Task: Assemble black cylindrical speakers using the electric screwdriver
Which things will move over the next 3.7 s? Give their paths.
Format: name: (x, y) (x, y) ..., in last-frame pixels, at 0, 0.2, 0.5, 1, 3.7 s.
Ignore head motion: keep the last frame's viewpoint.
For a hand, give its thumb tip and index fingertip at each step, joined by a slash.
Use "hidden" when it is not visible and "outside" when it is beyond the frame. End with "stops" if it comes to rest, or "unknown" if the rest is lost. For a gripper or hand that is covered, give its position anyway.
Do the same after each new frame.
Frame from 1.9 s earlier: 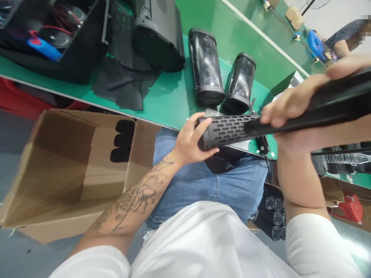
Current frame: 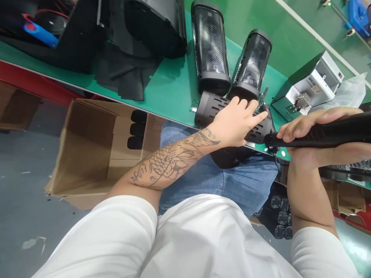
black electric screwdriver: hidden (325, 136) (318, 134) (359, 120) (357, 85)
left hand: (242, 138)/(264, 113) (242, 138)/(264, 113) (243, 139)/(265, 113) (247, 138)/(264, 112) (236, 132)/(249, 105)

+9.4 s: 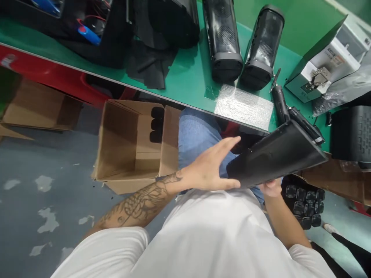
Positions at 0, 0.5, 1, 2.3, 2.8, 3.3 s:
black cylindrical speaker: (275, 156) (276, 169) (253, 166) (285, 174) (183, 164) (109, 157)
left hand: (237, 188)/(239, 139) (238, 177)/(258, 150) (227, 178)/(247, 148) (255, 196)/(260, 149) unknown

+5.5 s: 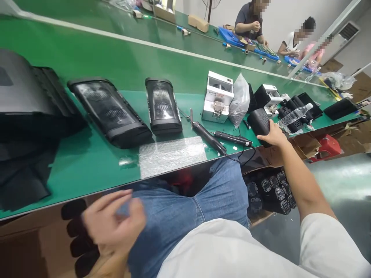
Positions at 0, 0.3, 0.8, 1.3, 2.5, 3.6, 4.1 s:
black cylindrical speaker: (261, 126) (261, 127) (249, 156) (160, 154) (157, 145) (164, 143) (173, 134)
left hand: (155, 193)/(159, 189) (232, 176)/(235, 176) (249, 187)/(234, 150) (143, 189)/(140, 146) (148, 191)/(137, 137) (153, 182)/(140, 137) (112, 148)/(118, 137)
right hand: (259, 136)/(271, 119) (260, 138)/(272, 119) (250, 174)/(241, 158) (207, 155)/(206, 147) (197, 151)/(195, 147) (202, 143)/(195, 133) unknown

